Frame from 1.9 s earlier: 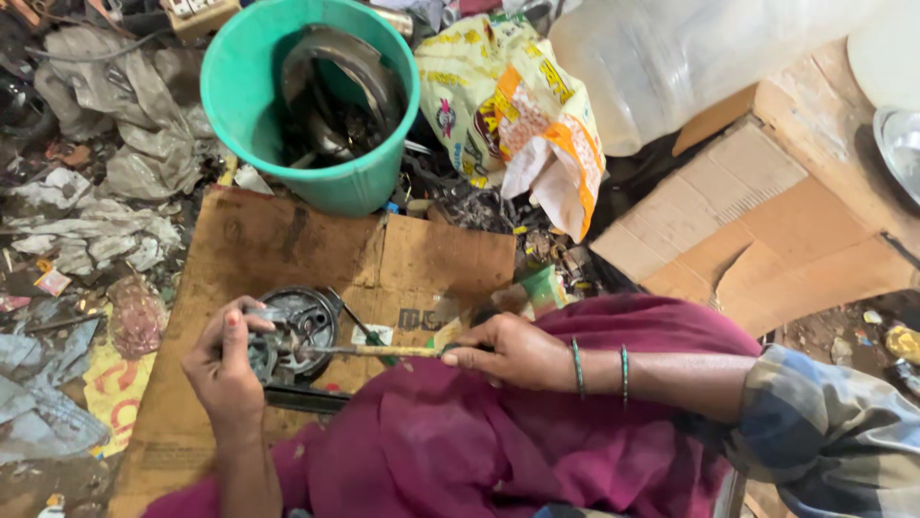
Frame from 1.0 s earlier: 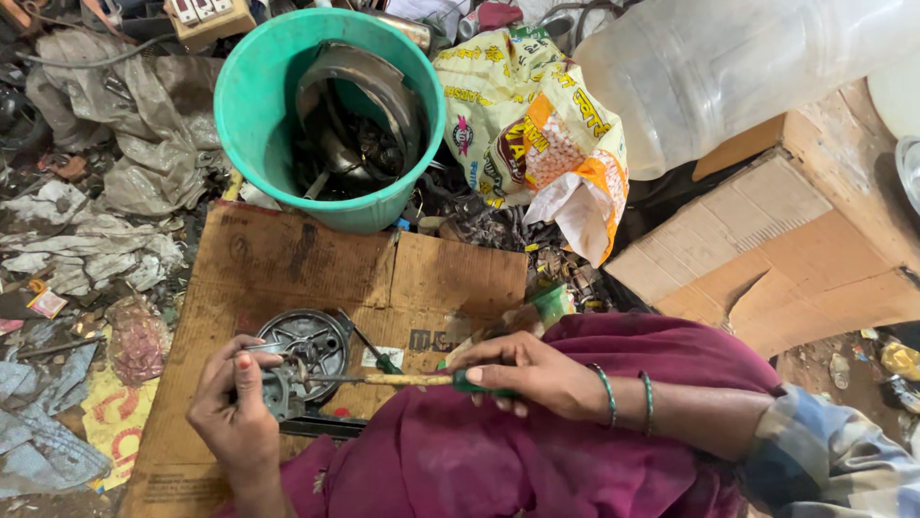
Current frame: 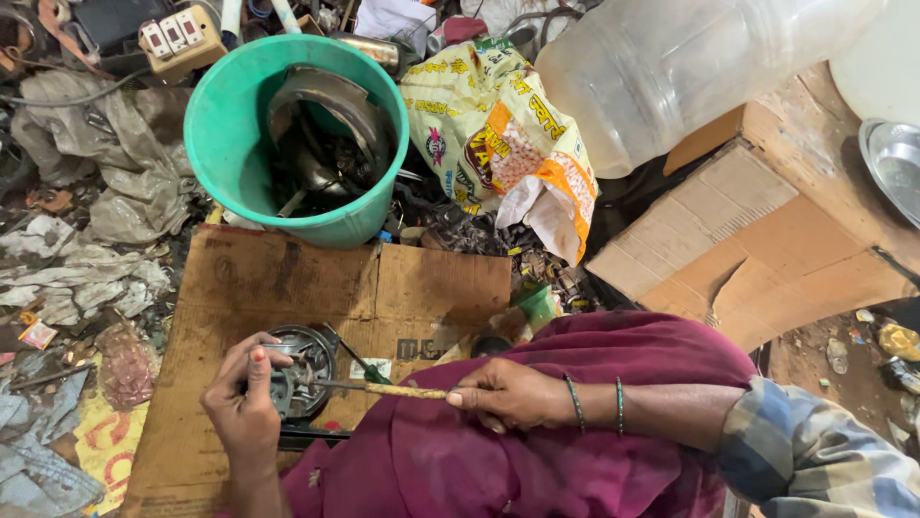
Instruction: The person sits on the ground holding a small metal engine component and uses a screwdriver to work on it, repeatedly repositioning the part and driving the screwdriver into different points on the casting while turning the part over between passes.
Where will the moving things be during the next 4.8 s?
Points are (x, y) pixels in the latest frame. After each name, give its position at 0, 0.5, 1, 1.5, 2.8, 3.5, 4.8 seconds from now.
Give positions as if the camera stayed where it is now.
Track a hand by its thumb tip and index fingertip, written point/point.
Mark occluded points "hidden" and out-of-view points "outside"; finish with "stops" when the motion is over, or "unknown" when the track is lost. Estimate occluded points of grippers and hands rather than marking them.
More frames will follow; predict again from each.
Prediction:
left hand: (260, 348)/(282, 359) (268, 348)/(287, 358) (267, 351)/(287, 361) (265, 351)/(287, 362) (259, 362)/(283, 370) (264, 349)/(285, 357) (243, 358)/(270, 364)
right hand: (452, 396)/(472, 421) (458, 402)/(493, 425) (460, 412)/(489, 429) (462, 417)/(478, 420) (463, 431)/(479, 405) (469, 401)/(445, 398) (466, 394)/(447, 407)

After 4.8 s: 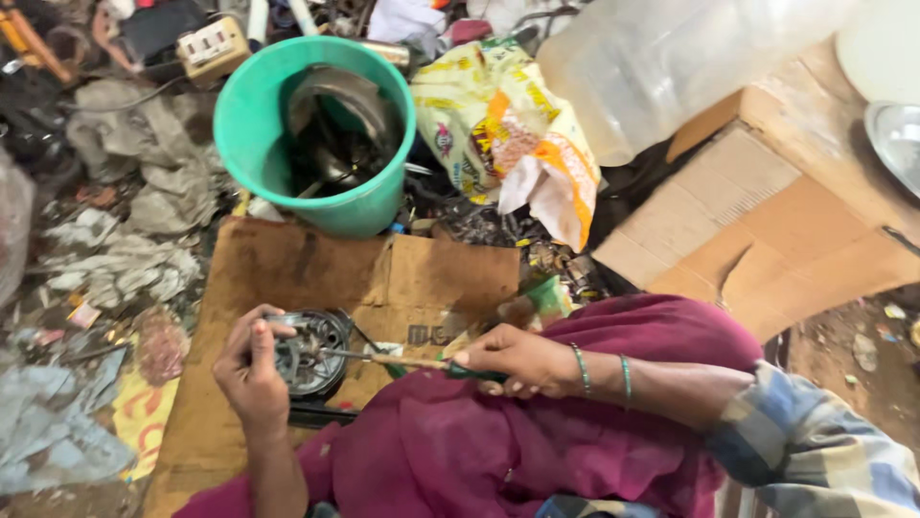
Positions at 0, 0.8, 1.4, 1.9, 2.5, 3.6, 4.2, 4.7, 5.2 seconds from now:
grey metal carburetor body: (289, 347) (280, 358) (278, 352) (278, 350) (279, 350) (287, 344) (296, 340) (301, 339) (327, 331)
long green-handled screwdriver with taped shaft: (417, 363) (421, 364) (410, 351) (409, 351) (410, 353) (415, 346) (420, 345) (424, 348) (435, 336)
left hand: (263, 321)/(287, 328) (247, 332)/(274, 338) (244, 327)/(272, 335) (243, 326)/(270, 333) (243, 327)/(269, 332) (251, 322)/(279, 328) (261, 319)/(288, 325) (268, 318)/(294, 324) (298, 309)/(317, 315)
right hand: (465, 357)/(449, 371) (472, 347)/(457, 339) (461, 366)/(479, 341) (455, 360)/(477, 345) (453, 367)/(472, 346) (463, 361)/(477, 330) (458, 354)/(470, 339) (456, 367)/(464, 330) (470, 346)/(474, 339)

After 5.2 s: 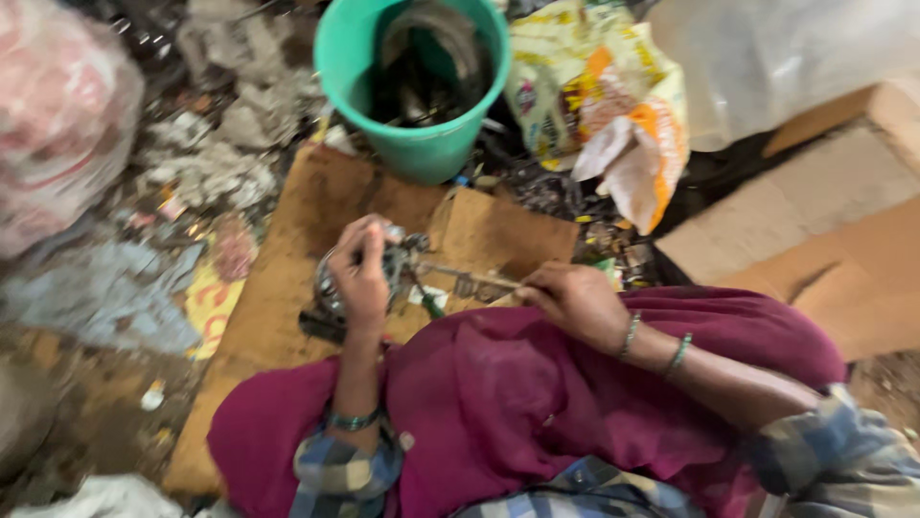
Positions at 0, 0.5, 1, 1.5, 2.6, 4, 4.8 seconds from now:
grey metal carburetor body: (395, 255) (397, 258) (395, 260) (408, 263) (460, 275) stops
left hand: (374, 229)/(388, 238) (377, 232)/(393, 243) (377, 234)/(393, 243) (388, 236)/(405, 246) (433, 253)/(445, 251) (429, 250)/(452, 260) (432, 250)/(451, 260)
right hand: (524, 297)/(528, 291) (522, 295)/(537, 281) (510, 291)/(513, 284) (519, 289)/(533, 278) (481, 280)/(499, 275) (488, 290)/(487, 275) (486, 292)/(487, 274)

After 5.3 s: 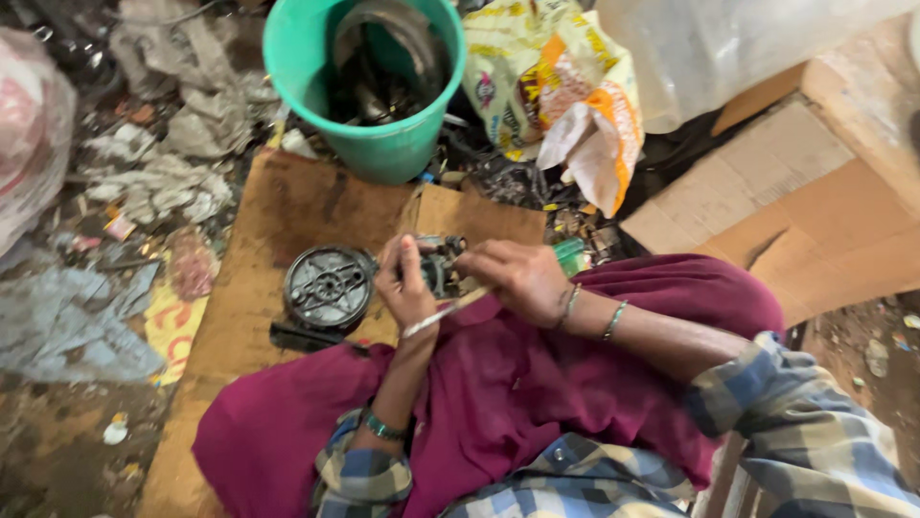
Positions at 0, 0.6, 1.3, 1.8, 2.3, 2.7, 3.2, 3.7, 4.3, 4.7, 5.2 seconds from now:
grey metal carburetor body: (437, 263) (446, 265) (443, 268) (440, 270) (440, 271) (441, 267) (424, 259) (388, 251) (429, 263) stops
long green-handled screwdriver with taped shaft: (469, 298) (497, 255) (485, 263) (484, 265) (485, 266) (486, 265) (502, 252) (519, 222) (497, 255) (493, 262) (490, 264)
left hand: (406, 241)/(424, 249) (426, 243)/(436, 245) (417, 244)/(428, 245) (415, 246)/(428, 249) (415, 247)/(428, 249) (414, 245)/(429, 247) (390, 237)/(411, 241) (338, 230)/(373, 239) (387, 234)/(423, 246) stops
right hand: (488, 278)/(464, 260) (471, 268)/(476, 265) (469, 276)/(477, 263) (466, 277)/(476, 266) (466, 278)/(478, 267) (465, 277)/(473, 262) (480, 260)/(481, 247) (492, 235)/(490, 217) (471, 268)/(474, 289) (465, 272)/(472, 292) (467, 276)/(480, 300)

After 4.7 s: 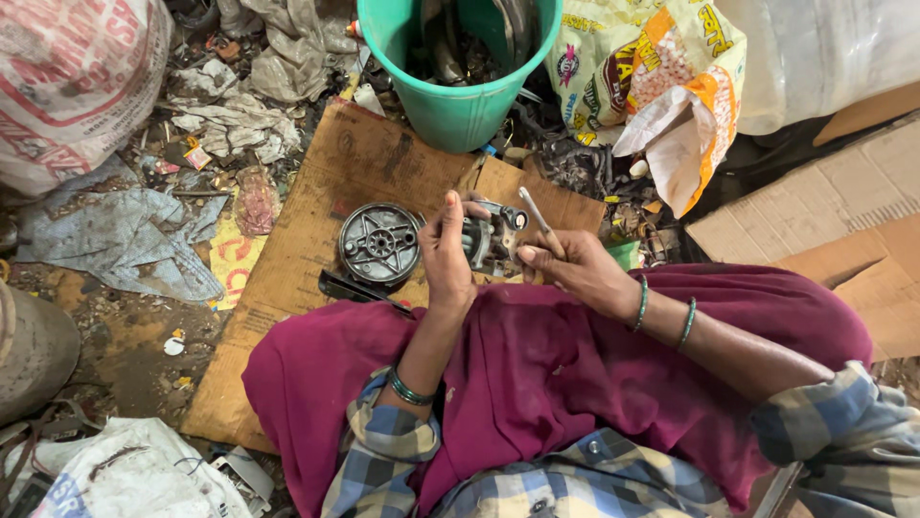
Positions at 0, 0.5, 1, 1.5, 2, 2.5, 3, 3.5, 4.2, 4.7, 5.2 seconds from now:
grey metal carburetor body: (486, 235) (488, 237) (482, 224) (448, 213) (424, 208) (426, 211) (444, 217) (424, 219) (416, 212) (402, 221) (403, 213)
long green-handled screwdriver with taped shaft: (555, 245) (550, 247) (602, 208) (538, 258) (551, 216) (532, 208) (516, 220) (515, 209) (514, 239) (492, 256) (503, 228)
left hand: (447, 196)/(481, 217) (449, 201)/(482, 218) (446, 196)/(490, 198) (403, 190)/(466, 185) (385, 183)/(423, 179) (381, 184)/(430, 180) (394, 192)/(444, 187) (385, 195)/(425, 188) (385, 189)/(420, 180) (361, 204)/(400, 186) (369, 198)/(392, 185)
right hand: (525, 250)/(527, 273) (524, 256)/(532, 282) (572, 208)/(564, 211) (535, 280)/(529, 271) (594, 246)/(580, 216) (569, 248)/(565, 206) (553, 267)/(544, 224) (552, 260)/(545, 218) (557, 280)/(548, 239) (528, 289)/(525, 254) (535, 273)/(529, 241)

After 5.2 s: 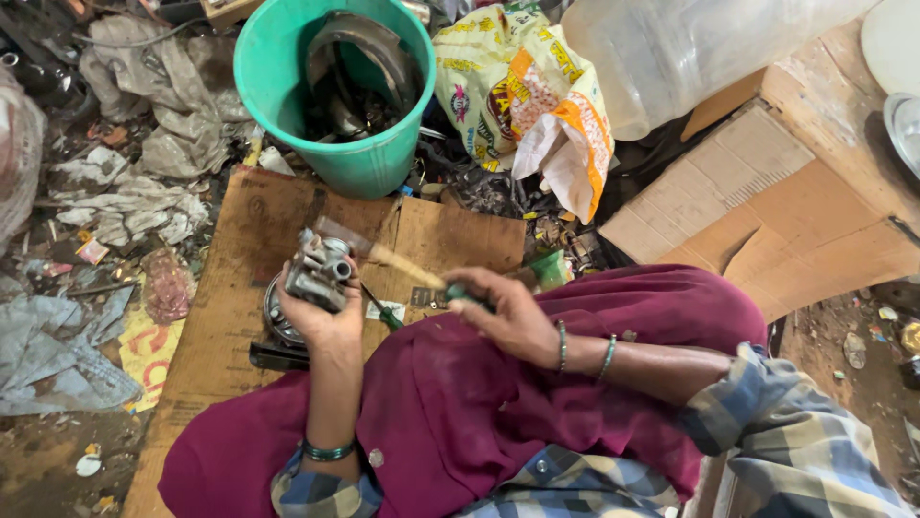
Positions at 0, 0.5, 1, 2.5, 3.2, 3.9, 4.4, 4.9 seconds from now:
grey metal carburetor body: (319, 270) (333, 257) (326, 259) (321, 260) (308, 263) (303, 277) (305, 279) (297, 276)
long green-handled screwdriver with taped shaft: (413, 270) (452, 269) (465, 275) (421, 292) (448, 268) (425, 308) (421, 318) (429, 313)
left hand: (280, 263)/(302, 245) (299, 245)/(329, 229) (283, 249)/(318, 233) (278, 251)/(306, 238) (264, 255)/(299, 233) (254, 262)/(292, 247) (263, 268)/(294, 250) (251, 264)/(282, 249)
right hand: (451, 307)/(441, 278) (500, 285)/(485, 254) (517, 287)/(501, 258) (472, 314)/(459, 279) (502, 288)/(485, 254) (462, 322)/(447, 296) (463, 346)/(450, 307) (457, 344)/(442, 310)

